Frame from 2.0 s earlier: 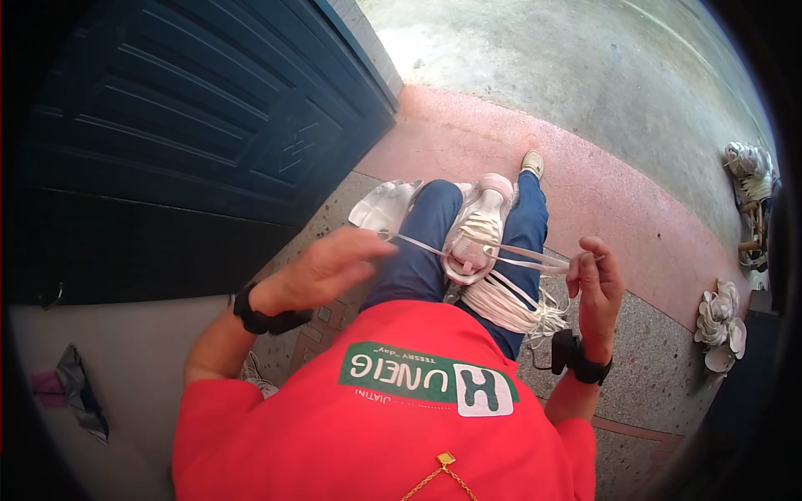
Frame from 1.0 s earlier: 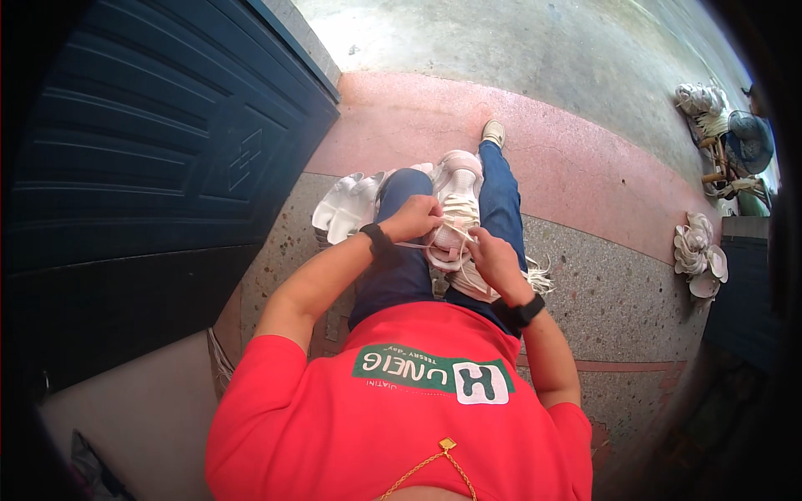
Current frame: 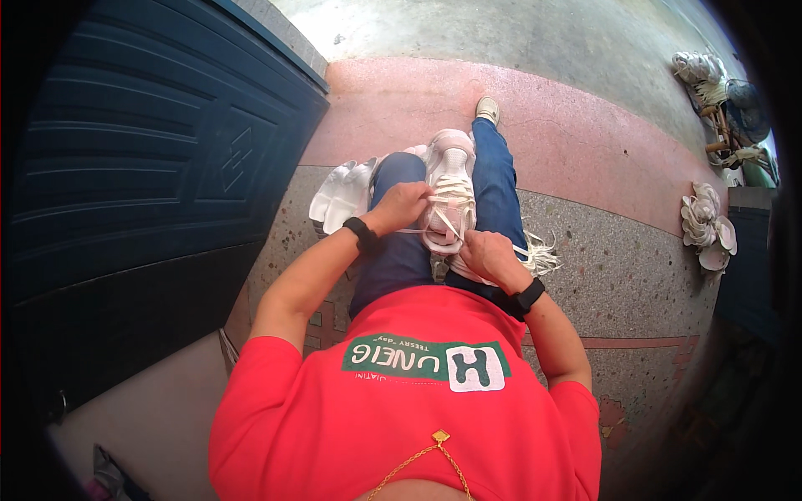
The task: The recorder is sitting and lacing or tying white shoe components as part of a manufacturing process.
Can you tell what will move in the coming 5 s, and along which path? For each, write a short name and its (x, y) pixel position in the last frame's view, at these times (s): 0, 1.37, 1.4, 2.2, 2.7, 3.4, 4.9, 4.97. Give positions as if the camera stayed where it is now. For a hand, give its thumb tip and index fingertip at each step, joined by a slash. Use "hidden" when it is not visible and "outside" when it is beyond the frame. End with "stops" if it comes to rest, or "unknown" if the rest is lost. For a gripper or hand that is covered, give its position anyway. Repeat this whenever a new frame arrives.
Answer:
white flat shoelace: (449, 203) (449, 240) (449, 240) (457, 192) (455, 199) (452, 194) stops
left hand: (426, 201)/(430, 195) (475, 204)/(468, 202) (476, 203)/(469, 202) (334, 124)/(344, 121) (415, 213)/(417, 209) (424, 209)/(421, 210) (438, 211)/(436, 208) (447, 201)/(446, 198)
right hand: (465, 248)/(472, 249) (432, 357)/(400, 356) (412, 358)/(381, 358) (607, 163)/(593, 154) (521, 252)/(522, 252) (488, 223)/(489, 221) (469, 212)/(470, 211) (467, 198)/(469, 194)

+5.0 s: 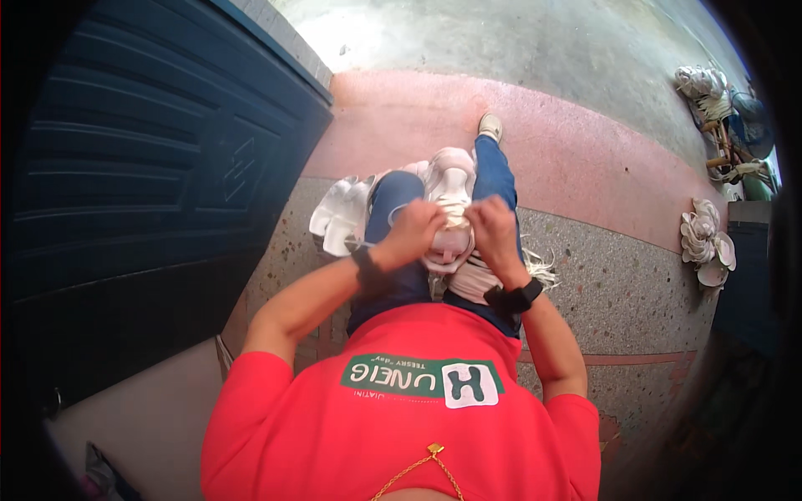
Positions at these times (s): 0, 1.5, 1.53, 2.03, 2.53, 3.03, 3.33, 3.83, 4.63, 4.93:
pink and white shoe upper: (449, 208) (432, 167) (432, 167) (432, 167) hidden hidden hidden hidden hidden hidden
pink and white shoe upper: hidden (387, 220) (389, 225) (435, 232) (433, 218) (441, 216) (440, 208) (447, 206) stops
left hand: (447, 222)/(446, 220) (332, 217)/(335, 218) (327, 213)/(334, 214) (345, 261)/(345, 253) (419, 276)/(423, 253) (429, 285)/(443, 262) (434, 280)/(449, 259) (439, 260)/(453, 226) (422, 234)/(418, 226) (426, 245)/(422, 234)
right hand: (467, 220)/(469, 216) (404, 206)/(396, 188) (415, 213)/(406, 193) (469, 207)/(448, 204) (504, 234)/(491, 237) (481, 243)/(460, 246) (466, 244)/(480, 220) (466, 249)/(472, 240) (454, 243)/(466, 230) (463, 243)/(468, 230)

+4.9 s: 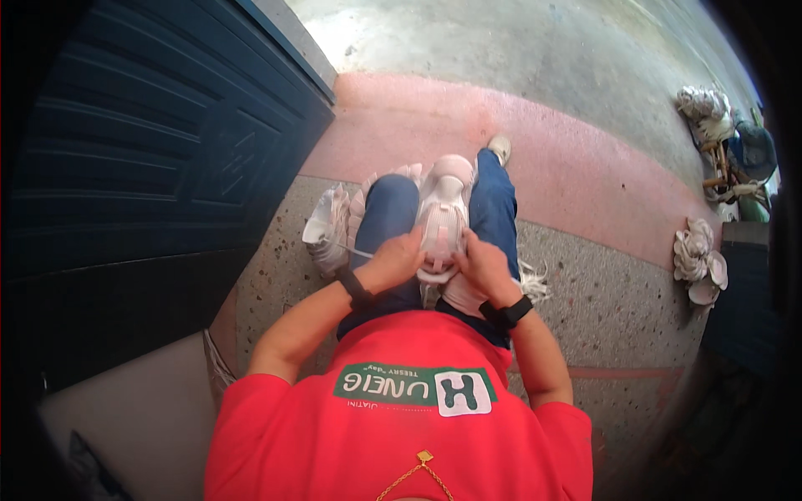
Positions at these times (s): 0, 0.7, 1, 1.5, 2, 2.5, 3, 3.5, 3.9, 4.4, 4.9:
white flat shoelace: hidden (487, 262) (507, 224) (462, 260) (460, 244) (480, 259) (461, 208) (452, 208) (447, 200) (458, 204) (441, 206)
left hand: (422, 253)/(418, 241) (476, 269)/(479, 262) (490, 229)/(498, 214) (465, 251)/(463, 273) (448, 269)/(447, 266) (453, 233)/(453, 227) (445, 212)/(440, 204) (447, 211)/(438, 205) (441, 215)/(442, 193) (437, 206)/(452, 188) (178, 179)/(181, 181)
right hand: (458, 251)/(464, 239) (498, 268)/(495, 262) (532, 214)/(528, 204) (453, 283)/(454, 279) (455, 254)/(441, 259) (500, 208)/(488, 208) (472, 213)/(469, 215) (459, 209)/(460, 210) (453, 211)/(449, 199) (461, 222)/(467, 196) (616, 255)/(611, 246)

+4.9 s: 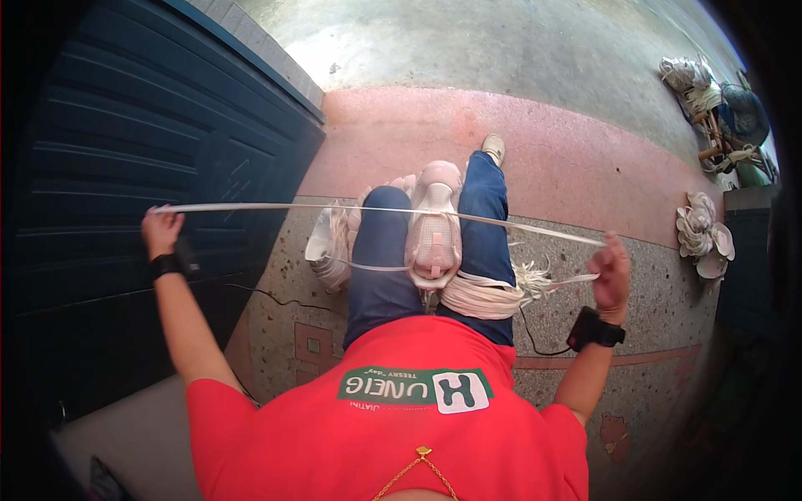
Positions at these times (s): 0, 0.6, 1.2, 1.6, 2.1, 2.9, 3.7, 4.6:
white flat shoelace: (434, 213) (440, 213) (455, 206) (451, 206) (455, 210) (438, 214) (439, 202) (421, 211)
left hand: (181, 203)/(184, 204) (356, 189)/(353, 174) (456, 214)/(458, 218) (445, 212)/(449, 213) (453, 223)/(446, 224) (399, 219)/(403, 218) (426, 212)/(425, 213) (414, 230)/(411, 224)
right hand: (611, 245)/(604, 236) (554, 214)/(548, 207) (468, 219)/(468, 219) (452, 220)/(457, 219) (461, 227)/(463, 225) (405, 274)/(408, 268) (441, 203)/(449, 206) (419, 226)/(423, 228)

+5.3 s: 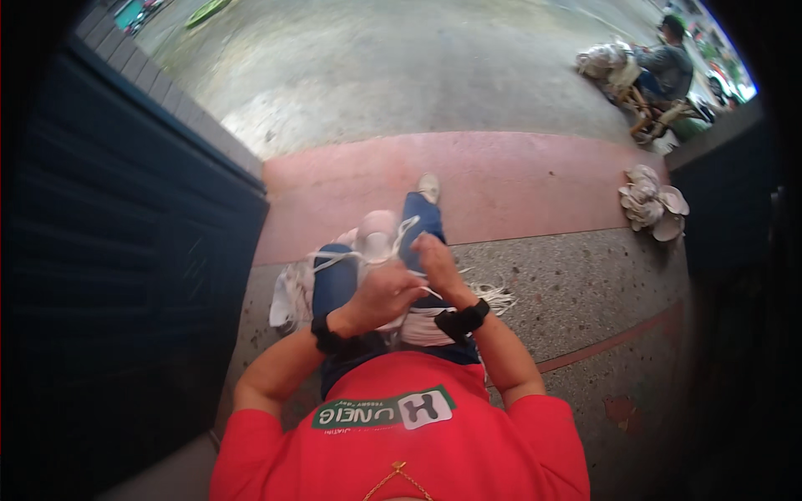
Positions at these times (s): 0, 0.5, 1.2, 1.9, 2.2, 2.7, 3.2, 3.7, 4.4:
pink and white shoe upper: (378, 254) (378, 254) (380, 273) (380, 275) (381, 275) (382, 274) (383, 274) (381, 274) (366, 283)
white flat shoelace: (385, 257) (372, 253) (382, 262) (407, 236) (435, 218) (430, 207) (433, 199) (435, 228) (367, 269)
left hand: (416, 293)/(416, 286) (373, 262)/(374, 261) (365, 259)/(369, 253) (369, 244)/(374, 234) (392, 260)/(394, 251) (384, 250)/(388, 243) (393, 256)/(391, 251) (383, 243)/(389, 241) (151, 227)/(152, 233)
right hand: (421, 242)/(414, 249) (376, 258)/(369, 252) (397, 238)/(385, 238) (600, 83)/(579, 47) (618, 77)/(598, 45) (597, 71)/(579, 46) (616, 72)/(601, 52) (664, 85)/(653, 71) (662, 136)/(656, 126)

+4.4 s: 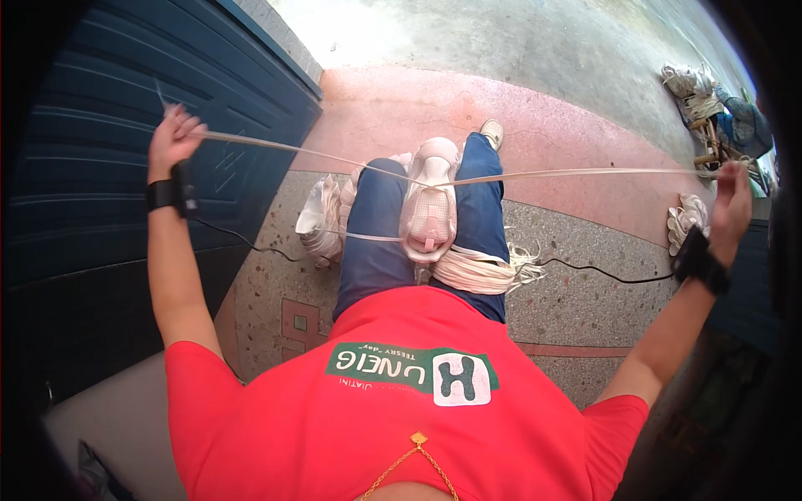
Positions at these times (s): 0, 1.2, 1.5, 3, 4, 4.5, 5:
white flat shoelace: (435, 185) (432, 189) (432, 190) (443, 188) (444, 201) (432, 193) (427, 191)
left hand: (185, 110)/(185, 117) (404, 193)/(404, 195) (406, 200)/(404, 198) (432, 192)/(428, 185) (416, 187)/(423, 179) (401, 196)/(399, 198) (400, 191)/(399, 190)
right hand: (736, 168)/(733, 157) (458, 201)/(457, 203) (453, 200)/(455, 200) (441, 208)/(442, 205) (618, 170)/(615, 181) (421, 208)/(426, 206) (471, 195)/(474, 203)

